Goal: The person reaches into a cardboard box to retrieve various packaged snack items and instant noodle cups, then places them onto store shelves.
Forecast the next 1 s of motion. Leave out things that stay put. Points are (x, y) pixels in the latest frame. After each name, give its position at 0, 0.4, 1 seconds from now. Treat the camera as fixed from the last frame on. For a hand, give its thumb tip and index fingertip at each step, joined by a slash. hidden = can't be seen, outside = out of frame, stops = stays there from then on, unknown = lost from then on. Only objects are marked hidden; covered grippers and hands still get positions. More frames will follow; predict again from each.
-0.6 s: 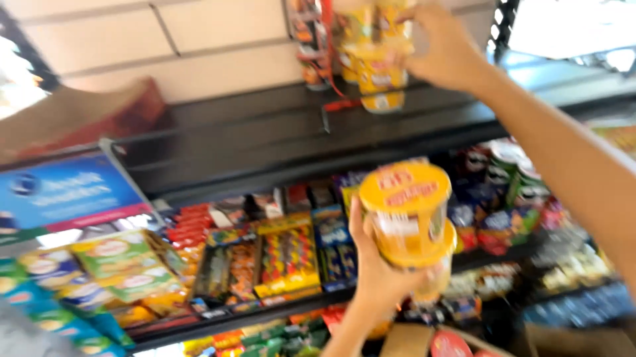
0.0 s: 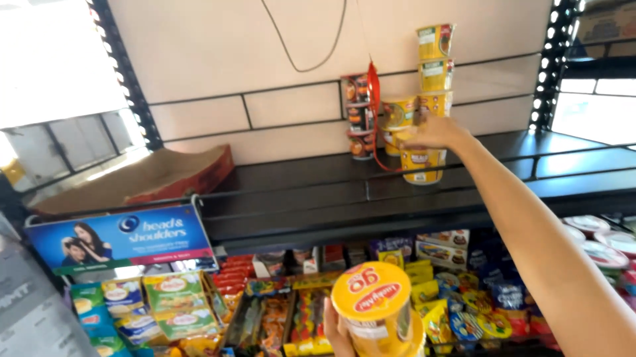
stack of yellow noodle cups: (378, 315) (402, 322) outside
stack of yellow noodle cups: (425, 144) (447, 124) outside
left hand: (323, 300)/(346, 282) outside/(352, 295) outside
right hand: (402, 144)/(421, 114) (446, 144)/(471, 98) outside/(542, 343)

